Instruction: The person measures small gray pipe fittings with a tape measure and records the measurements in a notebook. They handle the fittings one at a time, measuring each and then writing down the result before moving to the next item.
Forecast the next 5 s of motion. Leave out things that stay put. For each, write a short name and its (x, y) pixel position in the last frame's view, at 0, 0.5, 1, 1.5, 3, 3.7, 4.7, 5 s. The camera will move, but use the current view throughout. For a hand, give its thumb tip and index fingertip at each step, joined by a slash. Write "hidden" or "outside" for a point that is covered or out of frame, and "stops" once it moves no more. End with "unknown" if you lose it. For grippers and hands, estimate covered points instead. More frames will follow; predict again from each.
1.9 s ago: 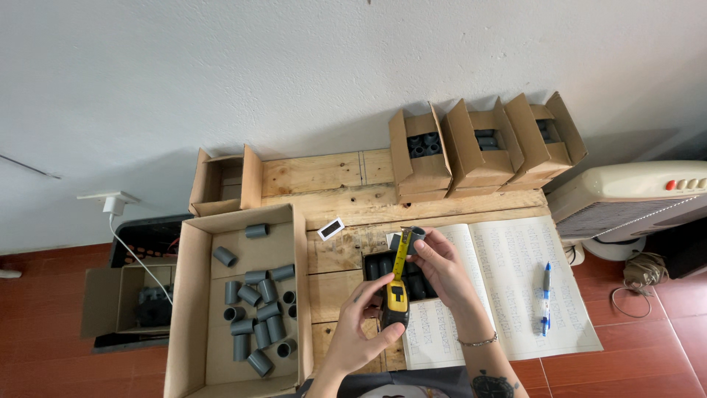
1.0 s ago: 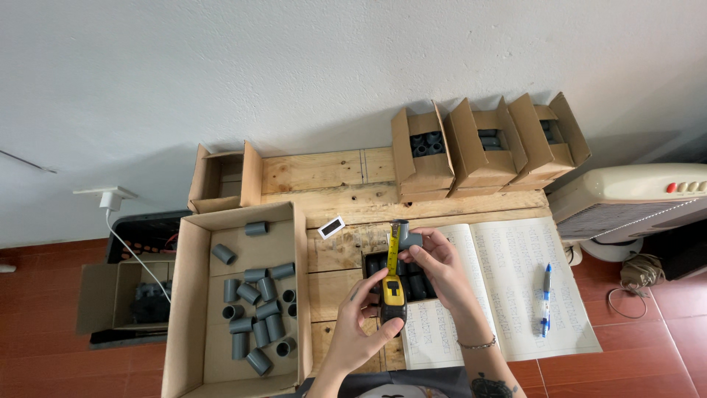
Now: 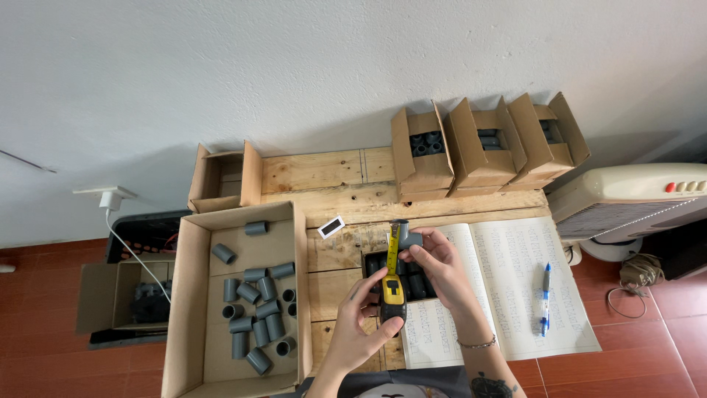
yellow and black tape measure: (393, 297) (391, 301) (393, 306) (394, 307) (395, 306) (395, 304) (383, 301) (344, 278)
gray elbow pipe fitting: (408, 235) (409, 234) (418, 239) (419, 240) (402, 230) (402, 232) (420, 227) (433, 231)
left hand: (401, 316)/(389, 270) (397, 319)/(391, 274) (400, 325)/(397, 277) (400, 325)/(397, 277) (402, 324)/(397, 276) (402, 322)/(398, 276) (388, 320)/(381, 273) (359, 287)/(328, 255)
right hand: (413, 248)/(411, 236) (423, 238)/(410, 233) (433, 231)/(419, 239) (434, 230)/(420, 239) (422, 242)/(412, 240) (423, 239)/(418, 246) (435, 239)/(432, 233) (447, 237)/(434, 215)

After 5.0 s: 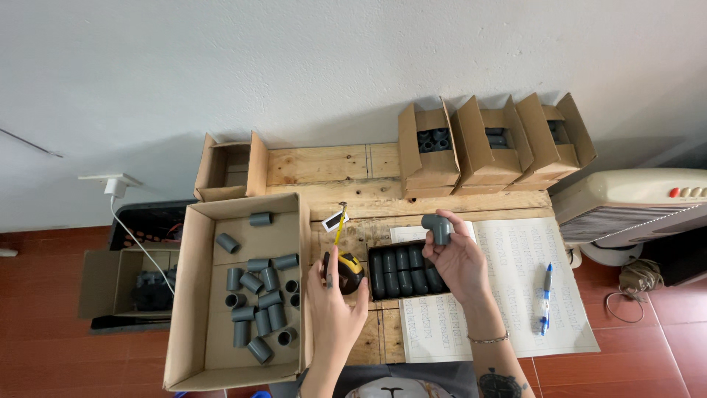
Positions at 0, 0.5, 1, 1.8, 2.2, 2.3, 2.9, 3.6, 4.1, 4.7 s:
gray elbow pipe fitting: (437, 228) (433, 235) (431, 258) stops
blue and white pen: (547, 298) (547, 298) (547, 298) (547, 298) (547, 298) (558, 305) (650, 354) (642, 352) (546, 297) (542, 295)
left hand: (363, 281)/(334, 248) (362, 284)/(342, 253) (378, 284)/(376, 266) (388, 288)/(380, 267) (389, 288)/(383, 265) (389, 290)/(384, 266) (391, 291)/(388, 270) stops
right hand: (452, 233)/(440, 212) (437, 246)/(436, 234) (437, 266)/(439, 251) (477, 259)/(474, 249) (554, 291)/(556, 270) (560, 293)/(557, 275) (609, 339)/(609, 336) (607, 340)/(604, 338) (560, 287)/(545, 274) (557, 281)/(543, 270)

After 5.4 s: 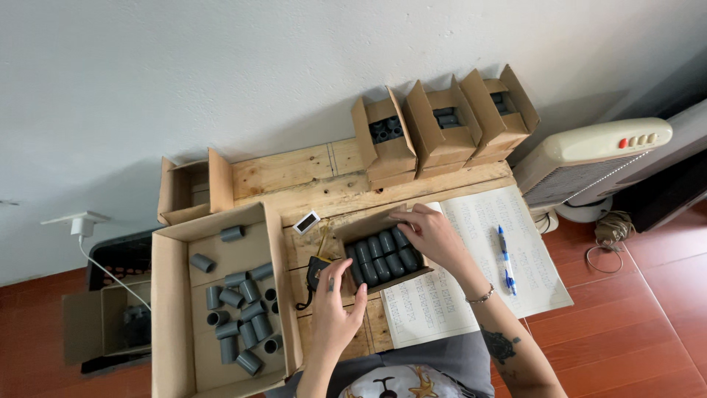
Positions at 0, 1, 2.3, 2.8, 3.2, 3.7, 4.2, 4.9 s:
small cardboard box of elbow fittings: (382, 253) (385, 256) (321, 152) (331, 160) stops
small open cardboard box: (193, 188) (193, 188) (193, 188) (193, 188) (193, 188) (193, 188) (190, 178) (371, 247)
left hand: (362, 284)/(352, 261) (368, 261)/(366, 253) (344, 167)/(311, 144) (370, 192)/(327, 152) (372, 188)/(334, 148) (256, 171)/(223, 146) (204, 187)/(207, 191) (357, 275)/(368, 265)
right hand: (401, 225)/(390, 215) (405, 281)/(408, 245) (433, 261)/(427, 241) (424, 259)/(417, 240) (417, 261)/(409, 244) (417, 258)/(411, 241) (408, 253)/(399, 244) (443, 246)/(435, 233)

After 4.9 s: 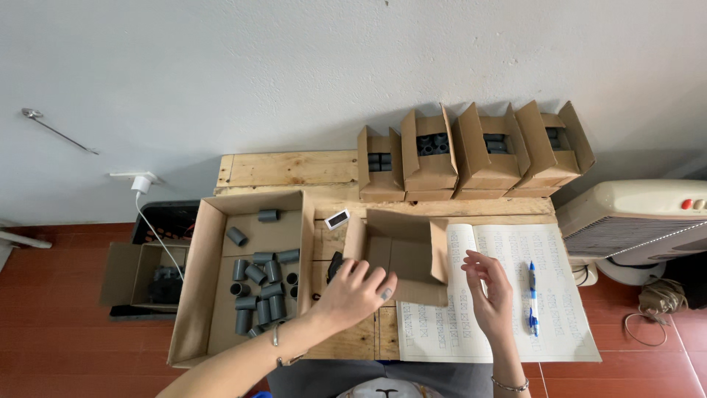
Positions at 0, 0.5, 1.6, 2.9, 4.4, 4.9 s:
yellow and black tape measure: (336, 266) (336, 266) (336, 266) (336, 266) (367, 299) (370, 299)
small open cardboard box: (399, 255) (400, 276) (399, 272) (397, 261) stops
gray straight pipe fitting: (292, 279) (292, 279) (292, 279) (369, 278) (400, 243) (400, 245)
left hand: (380, 280)/(394, 272) (381, 315)/(386, 289) (390, 320)/(392, 294) (369, 283)/(356, 271) (370, 321)/(373, 268) (374, 319)/(376, 267)
right hand: (472, 269)/(466, 255) (439, 287)/(437, 278) (447, 274)/(440, 263) (377, 279)/(360, 261) (397, 247)/(396, 228) (401, 248)/(399, 230)

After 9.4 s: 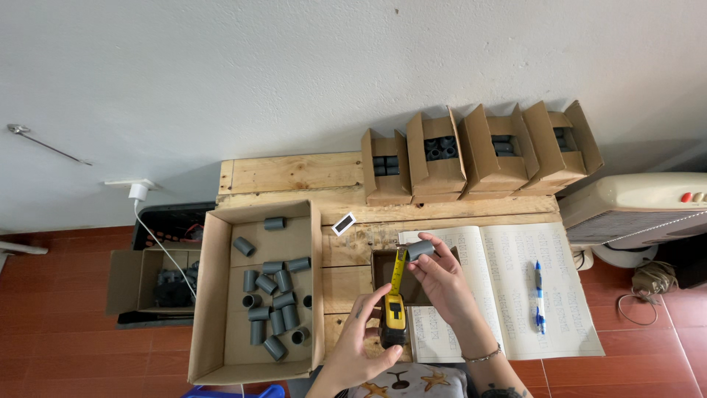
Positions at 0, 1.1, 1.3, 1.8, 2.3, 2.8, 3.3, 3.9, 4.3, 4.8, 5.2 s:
yellow and black tape measure: (393, 321) (401, 322) (401, 322) (394, 318) (355, 296) (350, 287) stops
blue and white pen: (539, 297) (539, 297) (539, 297) (539, 297) (539, 297) (539, 297) (539, 297) (590, 310) (616, 333) (603, 331) (567, 308)
gray straight pipe fitting: (420, 250) (414, 254) (414, 254) (415, 251) (405, 262) (386, 285) (385, 297) stops
left hand: (401, 342)/(393, 285) (409, 341)/(399, 286) (410, 342)/(399, 286) (402, 339)/(391, 285) (368, 312)/(353, 274) (382, 310)/(377, 277) (382, 305)/(380, 282) stops
right hand: (422, 258)/(420, 236) (413, 265)/(421, 247) (413, 264)/(421, 248) (415, 262)/(418, 242) (416, 264)/(409, 250) (389, 290)/(382, 279) (448, 266)/(440, 257) (586, 297)/(583, 283) (583, 316)/(578, 310) (571, 314)/(568, 317) (550, 294)/(552, 285)

